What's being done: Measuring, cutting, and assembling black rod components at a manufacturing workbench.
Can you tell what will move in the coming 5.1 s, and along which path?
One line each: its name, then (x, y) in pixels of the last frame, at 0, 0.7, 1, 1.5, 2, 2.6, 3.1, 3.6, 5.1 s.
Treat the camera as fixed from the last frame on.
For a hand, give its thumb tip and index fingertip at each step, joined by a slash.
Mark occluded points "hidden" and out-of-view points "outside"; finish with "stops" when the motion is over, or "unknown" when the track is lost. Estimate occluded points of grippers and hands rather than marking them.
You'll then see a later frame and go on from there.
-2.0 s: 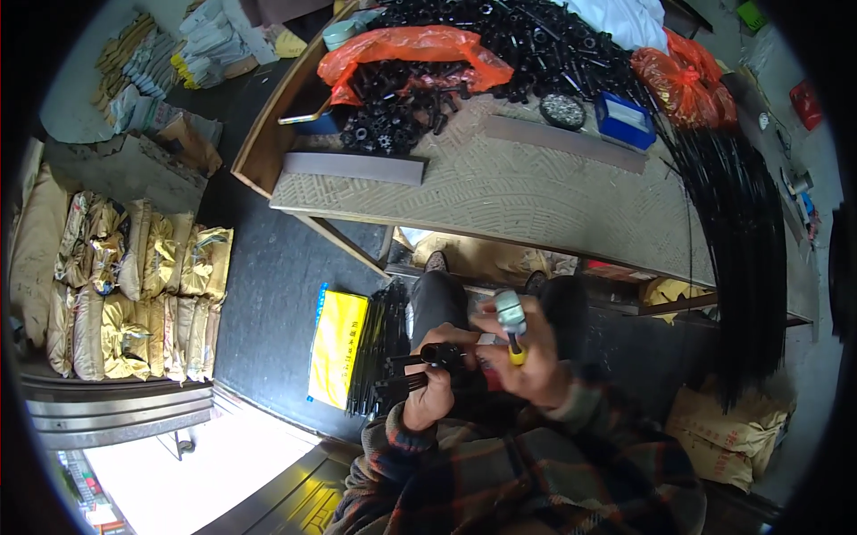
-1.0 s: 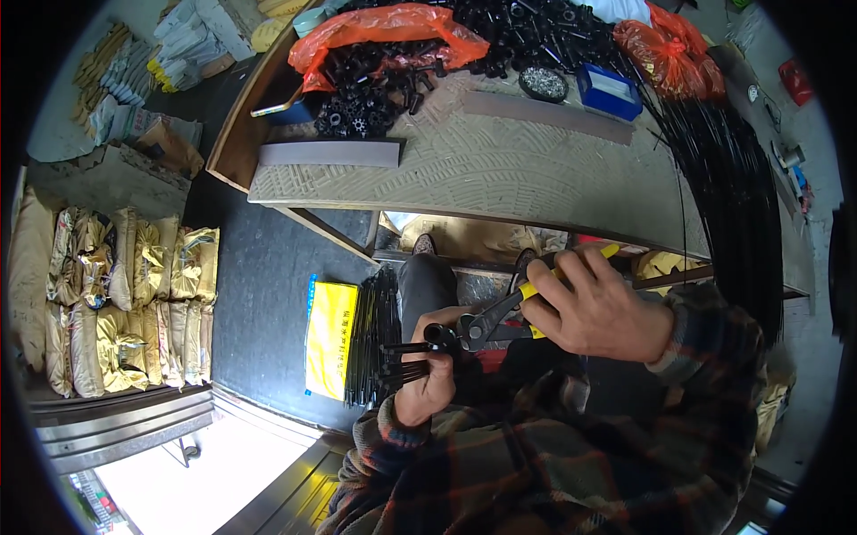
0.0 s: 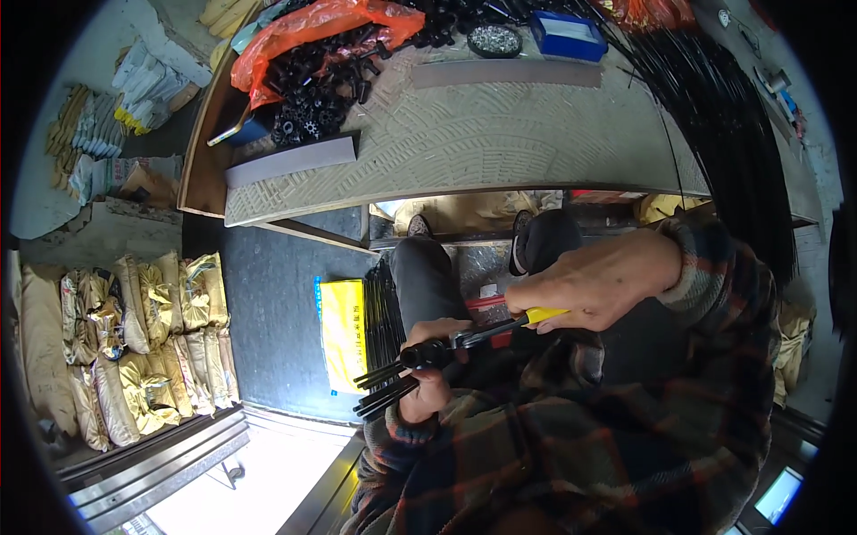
yellow-handled cutting pliers: (520, 322) (531, 110) stops
bundle of black umbrella ribs: (408, 368) (370, 311) (569, 246) (460, 286) (449, 295) (433, 282) (425, 245) (497, 242) (488, 238)
black plastic hub cap: hidden hidden hidden hidden hidden hidden (422, 195) (507, 193) (488, 221)
left hand: (415, 373)/(457, 321) (262, 362)/(280, 293) (403, 267)/(422, 252) (487, 297)/(468, 271) (451, 309)/(448, 278) (431, 291)/(434, 267) (450, 250)/(423, 220) (524, 249)/(499, 220) (497, 255)/(469, 210)
right hand: (542, 339)/(528, 314) (479, 326)/(469, 309) (579, 252)/(558, 222) (457, 313)/(454, 273) (456, 316)/(474, 294) (365, 100)/(352, 87) (440, 188)/(413, 185) (525, 191)/(497, 188) (503, 226)/(499, 213)

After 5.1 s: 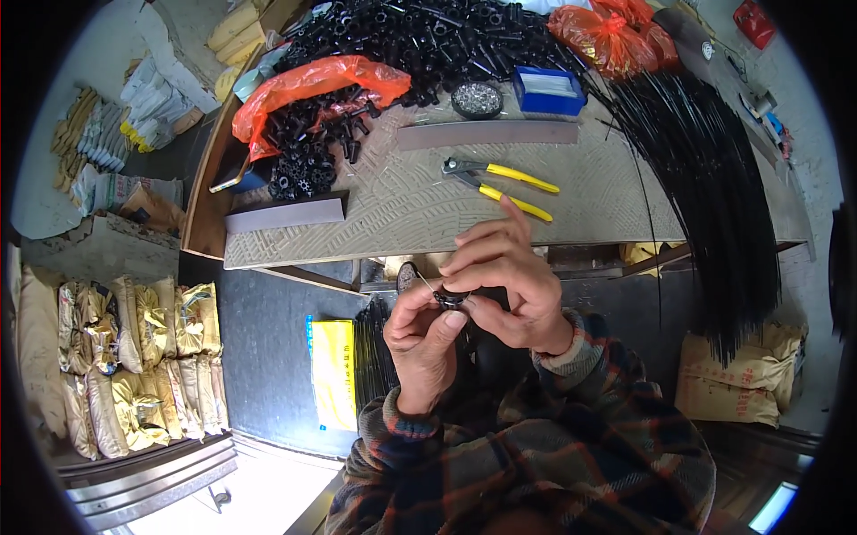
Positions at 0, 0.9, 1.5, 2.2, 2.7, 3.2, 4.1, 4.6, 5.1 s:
yellow-handled cutting pliers: (498, 183) (498, 183) (498, 183) (498, 183) (498, 183) (498, 183) (480, 180) (428, 335) (475, 379)
bundle of black umbrella ribs: (451, 306) (432, 356) (407, 392) (400, 367) (390, 373) (402, 401) (386, 381) (389, 378) (417, 400)
black plastic hub cap: (450, 293) (419, 354) (403, 387) (399, 362) (388, 369) (398, 400) (378, 376) (384, 374) (413, 398)
left hand: (460, 320)/(436, 281) (413, 369)/(411, 346) (402, 396)/(397, 383) (403, 378)/(395, 357) (400, 374)/(379, 341) (425, 400)/(402, 375) (360, 398)/(405, 358) (371, 395)/(409, 357) (437, 439)/(420, 347)
right hand: (465, 296)/(458, 288) (427, 383)/(442, 351) (432, 405)/(429, 370) (413, 366)/(411, 341) (406, 374)/(406, 354) (424, 380)/(411, 369) (502, 191)/(516, 180) (470, 297)/(438, 287) (519, 375)/(508, 349)

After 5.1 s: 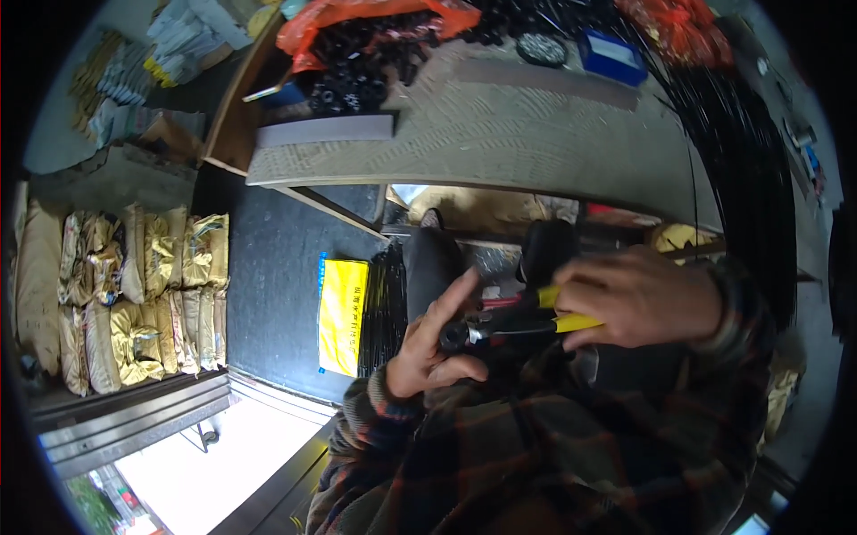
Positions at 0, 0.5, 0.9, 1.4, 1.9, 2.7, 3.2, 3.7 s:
yellow-handled cutting pliers: (542, 317) (550, 305) (562, 345) (562, 339) (518, 299) (532, 34) (534, 31) (536, 178)
bundle of black umbrella ribs: (458, 340) (477, 346) (483, 361) (478, 353) (457, 311) (452, 285) (443, 287) (454, 270)
black plastic hub cap: (454, 337) (472, 344) (478, 359) (473, 351) (451, 308) (451, 280) (441, 282) (450, 265)
left hand: (476, 388)/(467, 281) (517, 378)/(499, 309) (506, 395)/(516, 324) (501, 398)/(518, 326) (448, 330)/(471, 274) (445, 286)/(476, 258) (435, 287)/(466, 260) (434, 274)/(478, 243)
right hand: (571, 327)/(564, 296) (580, 296)/(571, 283) (591, 360)/(560, 327) (595, 371)/(556, 334) (535, 299)/(536, 287) (539, 58)/(545, 50) (541, 54)/(546, 46) (498, 233)/(507, 218)

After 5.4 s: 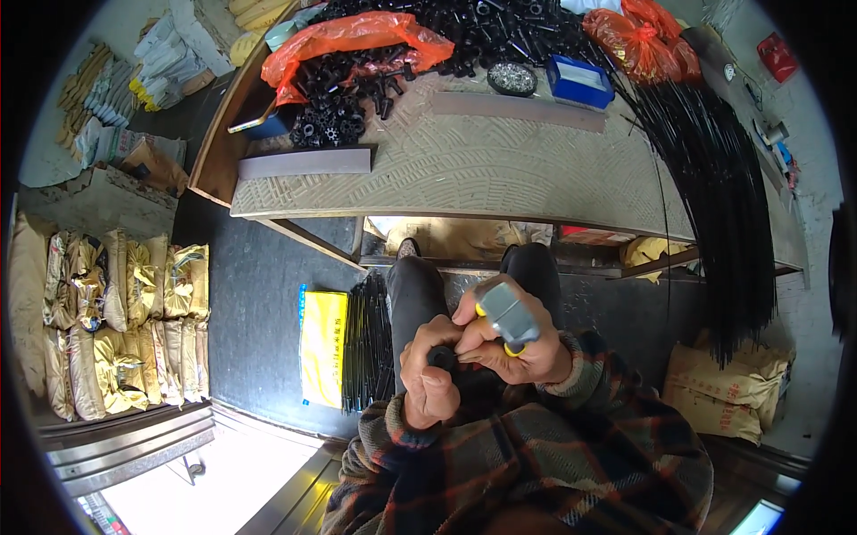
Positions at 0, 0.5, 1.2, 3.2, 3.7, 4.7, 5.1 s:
yellow-handled cutting pliers: (506, 321) (498, 318) (493, 322) (569, 168) stops
bundle of black umbrella ribs: (445, 362) (433, 362) (413, 349) (284, 398) hidden hidden hidden
black plastic hub cap: (441, 358) (429, 360) (409, 346) (179, 474) hidden hidden hidden
left hand: (427, 374)/(458, 330) (416, 389)/(443, 326) (394, 366)/(432, 328) (185, 477)/(156, 423) (341, 297)/(321, 280) (480, 338)/(479, 326) (484, 343)/(483, 333)
right hand: (459, 363)/(463, 345) (445, 358)/(452, 342) (516, 311)/(518, 305) (575, 190)/(572, 169) (645, 214)/(652, 183) (692, 181)/(698, 175) (713, 111)/(715, 115)

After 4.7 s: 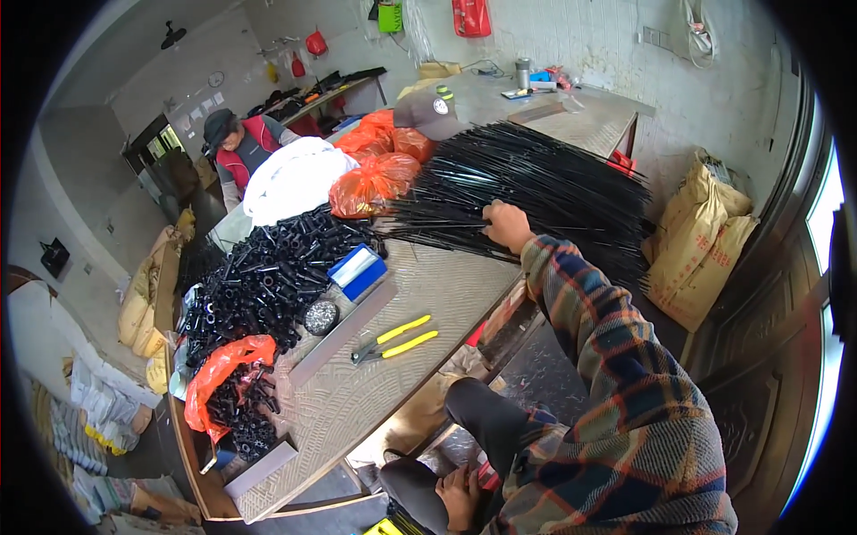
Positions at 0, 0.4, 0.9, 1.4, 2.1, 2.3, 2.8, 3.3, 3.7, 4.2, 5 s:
bundle of black umbrella ribs: hidden (453, 176) (403, 122) (337, 240) (290, 352) (297, 356) (323, 410) (313, 384) (320, 411) (348, 408) (340, 402)
left hand: (474, 474)/(466, 468) (477, 476)/(470, 471) (488, 482)/(476, 477) (388, 343)/(382, 328) (298, 347)/(302, 318) (302, 357)/(308, 330) (295, 390)/(283, 383) (345, 418)/(345, 403) (292, 368)/(294, 335) (395, 435)/(367, 395) (381, 421)/(357, 388)
right hand: (486, 228)/(486, 217) (440, 172)/(448, 168) (387, 114)/(394, 113) (324, 248)/(328, 241) (340, 365)/(327, 373) (343, 363)/(329, 369) (371, 417)/(359, 429) (373, 418)/(362, 430) (393, 453)/(385, 456) (412, 456)/(401, 453) (408, 332)/(398, 334)

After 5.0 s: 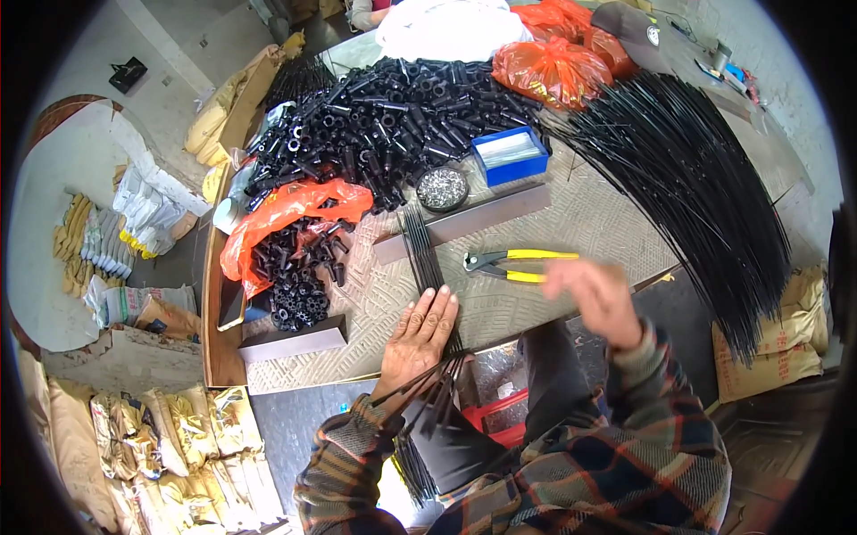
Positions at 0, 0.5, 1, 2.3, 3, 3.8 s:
left hand: (464, 348)/(457, 299) (443, 345)/(453, 303) (456, 346)/(449, 296) unknown
right hand: (568, 279)/(552, 273) (518, 151)/(521, 153) (474, 167)/(475, 164) (459, 206)/(452, 205) (449, 205)/(448, 206) (439, 208)/(438, 209)

